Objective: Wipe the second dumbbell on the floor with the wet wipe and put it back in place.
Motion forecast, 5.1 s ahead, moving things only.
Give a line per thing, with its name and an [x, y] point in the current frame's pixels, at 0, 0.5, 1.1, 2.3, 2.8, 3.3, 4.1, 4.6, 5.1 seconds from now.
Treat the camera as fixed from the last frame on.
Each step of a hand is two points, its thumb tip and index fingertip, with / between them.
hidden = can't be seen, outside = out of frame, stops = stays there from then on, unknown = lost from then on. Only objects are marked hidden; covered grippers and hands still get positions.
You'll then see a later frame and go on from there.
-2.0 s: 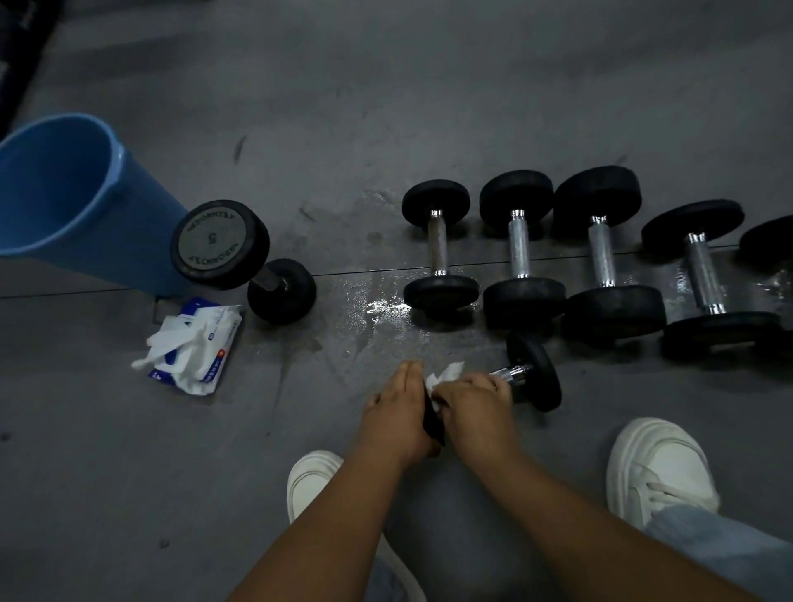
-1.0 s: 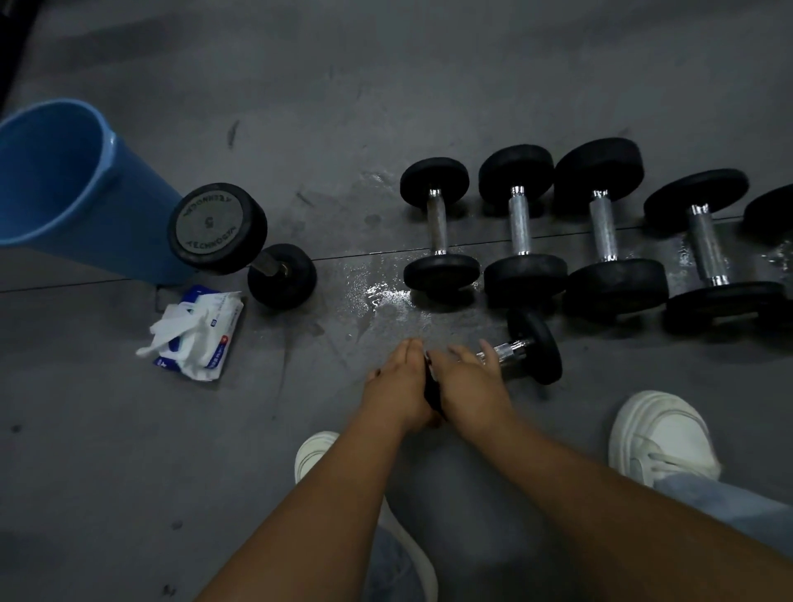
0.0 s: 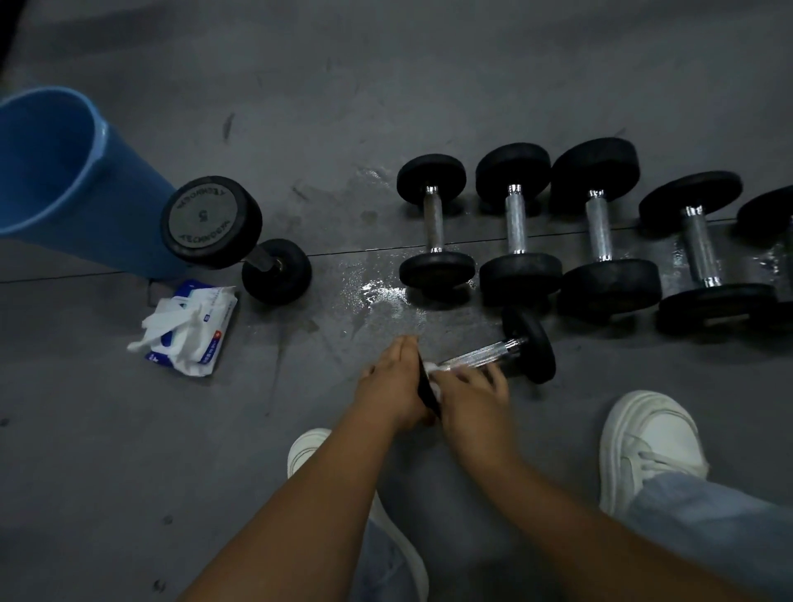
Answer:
crumpled white wet wipe: [434, 380] [444, 392] [445, 393] [432, 352] [450, 397] [450, 398] [429, 348] [449, 406] [450, 398]
right hand: [434, 396]/[430, 375] [434, 399]/[435, 391] [437, 402]/[423, 394] [430, 381]/[422, 359] [440, 400]/[432, 390] [440, 406]/[432, 392] [433, 386]/[426, 357] [461, 408]/[449, 403] [433, 408]/[437, 396]

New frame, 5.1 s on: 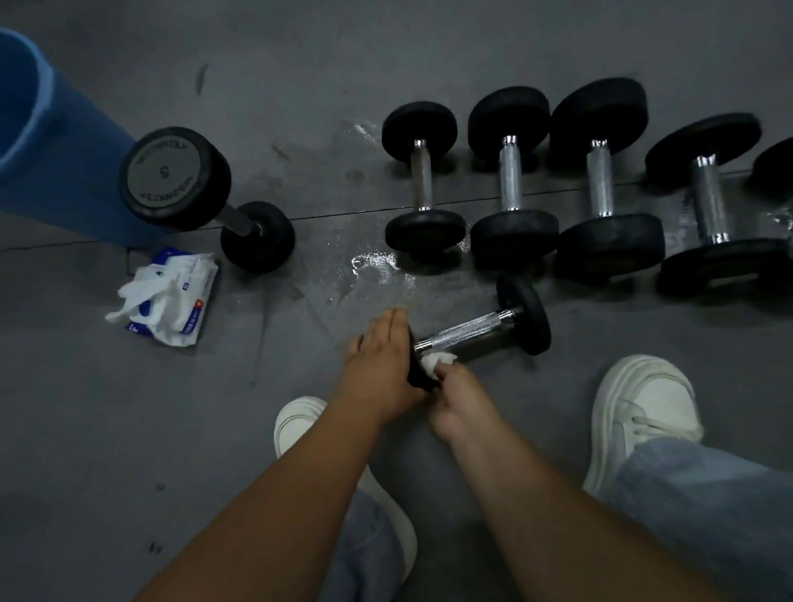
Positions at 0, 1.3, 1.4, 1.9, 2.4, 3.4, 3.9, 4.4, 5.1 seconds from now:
crumpled white wet wipe: [437, 364] [437, 340] [491, 358] [507, 332] [510, 335] [492, 332] [502, 359] [499, 338] [473, 315]
left hand: [433, 386]/[401, 302] [427, 382]/[407, 298] [453, 375]/[434, 285] [432, 368]/[435, 328] [429, 359]/[436, 314] [430, 352]/[437, 315] [428, 360]/[435, 321] [430, 359]/[433, 322] [428, 360]/[433, 329]
right hand: [420, 375]/[423, 362] [449, 346]/[443, 341] [498, 357]/[498, 355] [500, 337]/[490, 318] [501, 337]/[501, 325] [496, 393]/[493, 317] [494, 362]/[498, 347] [487, 329]/[475, 317] [487, 323]/[475, 315]

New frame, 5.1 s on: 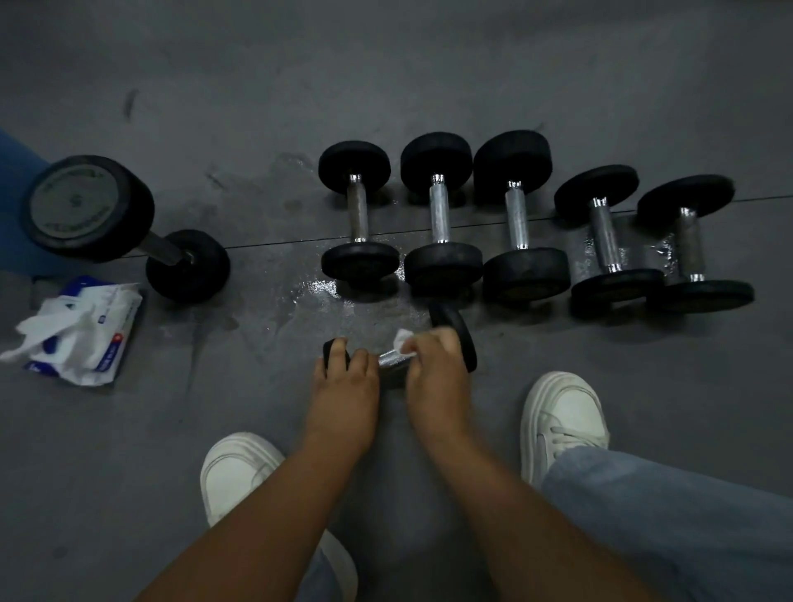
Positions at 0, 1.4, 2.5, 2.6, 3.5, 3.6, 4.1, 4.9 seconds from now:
crumpled white wet wipe: [404, 341] [427, 394] [425, 351] [427, 363] [424, 328] [423, 331] [422, 330] [426, 354]
left hand: [364, 387]/[369, 356] [363, 389]/[370, 349] [365, 385]/[373, 342] [365, 385]/[373, 343] [363, 397]/[368, 361] [363, 397]/[368, 360] [364, 386]/[373, 345] [359, 408]/[363, 372]
right hand: [417, 349]/[406, 341] [428, 397]/[424, 387] [432, 322]/[420, 338] [433, 334]/[421, 338] [418, 360]/[425, 316] [416, 363]/[425, 318] [420, 368]/[426, 319] [415, 362]/[411, 341]

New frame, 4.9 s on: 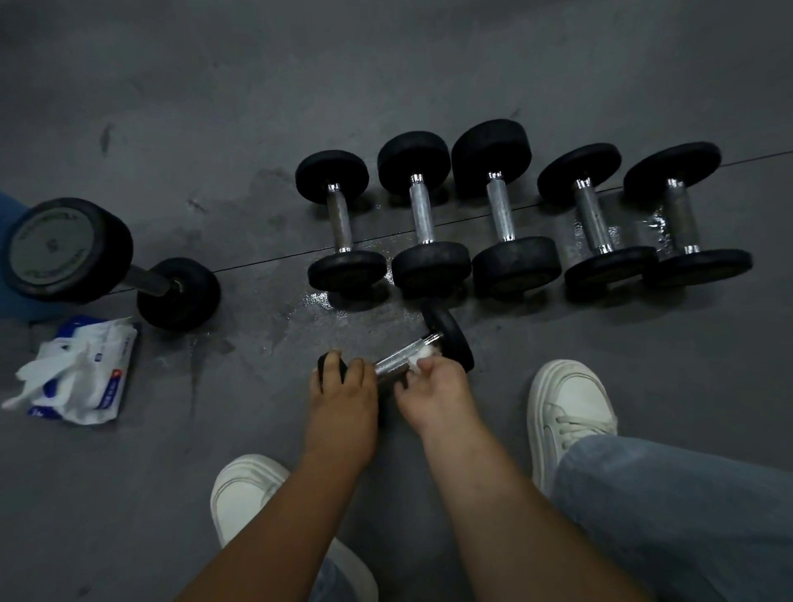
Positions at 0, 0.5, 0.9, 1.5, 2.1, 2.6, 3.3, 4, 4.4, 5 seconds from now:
crumpled white wet wipe: [421, 359] [431, 360] [431, 359] [410, 328] [413, 332] [426, 388] [427, 360] [390, 338] [410, 334] [410, 340]
left hand: [360, 420]/[361, 383] [362, 403]/[364, 369] [366, 401]/[367, 362] [364, 396]/[367, 356] [363, 399]/[367, 359] [363, 403]/[368, 357] [361, 409]/[362, 373] [363, 391]/[364, 354] [361, 393]/[363, 355] [361, 398]/[364, 352]
right hand: [411, 368]/[405, 347] [427, 354]/[417, 347] [423, 354]/[413, 341] [418, 350]/[411, 316] [430, 360]/[420, 316] [441, 387]/[422, 374] [410, 379]/[417, 347] [400, 345]/[390, 336] [427, 354]/[419, 325] [423, 363]/[413, 341]

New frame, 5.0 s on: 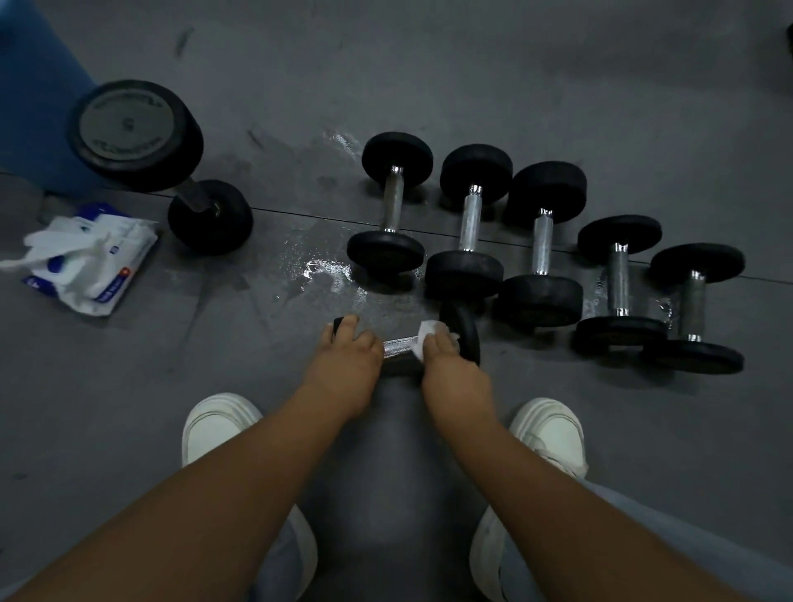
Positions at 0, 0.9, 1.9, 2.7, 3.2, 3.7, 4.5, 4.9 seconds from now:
small black dumbbell with chrome handle: [408, 345] [410, 342] [406, 373] [408, 343] stops
crumpled white wet wipe: [428, 335] [378, 338] [385, 368] [380, 367] [398, 344] [404, 336] [408, 337] [384, 347]
left hand: [365, 374]/[380, 332] [360, 390]/[358, 304] [343, 403]/[368, 317] [366, 388]/[351, 307] [362, 393]/[348, 308] [362, 383]/[348, 299] [359, 393]/[345, 303] [357, 385]/[346, 299]
right hand: [434, 361]/[429, 338] [383, 352]/[372, 326] [387, 374]/[381, 366] [375, 389]/[361, 352] [389, 370]/[377, 336] [416, 342]/[409, 325] [397, 354]/[387, 335] [384, 378]/[369, 338]

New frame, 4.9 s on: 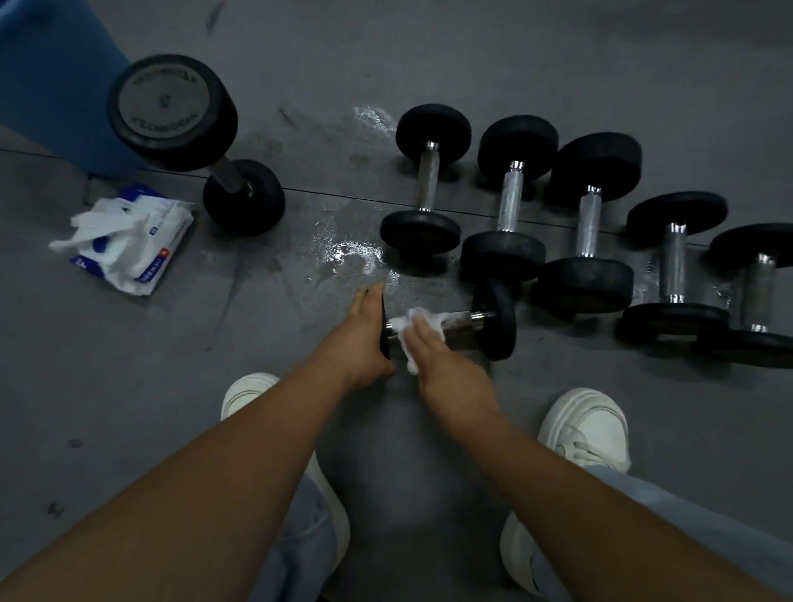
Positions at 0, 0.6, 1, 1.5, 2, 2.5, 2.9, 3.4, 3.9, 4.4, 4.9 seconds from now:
small black dumbbell with chrome handle: [444, 323] [439, 342] [440, 330] [440, 326] [448, 350] [451, 344] [448, 339] [445, 331] stops
crumpled white wet wipe: [418, 331] [427, 339] [418, 329] [430, 327] [413, 339] [416, 340] [454, 321] [441, 327] [415, 319] [414, 327] [426, 318]
left hand: [390, 369]/[378, 281] [389, 358]/[373, 283] [396, 372]/[381, 281] [387, 353]/[381, 270] [392, 374]/[388, 286] [393, 368]/[389, 285] [406, 355]/[383, 288] [406, 372]/[383, 287] [404, 366]/[381, 279] [396, 364]/[381, 282] [393, 366]/[376, 275]
right hand: [418, 362]/[402, 322] [443, 350]/[439, 328] [403, 355]/[393, 323] [428, 343]/[429, 316] [400, 368]/[395, 328] [415, 377]/[413, 331] [454, 356]/[457, 313] [446, 326]/[445, 330] [428, 361]/[418, 338] [410, 324]/[418, 325] [438, 356]/[436, 328]

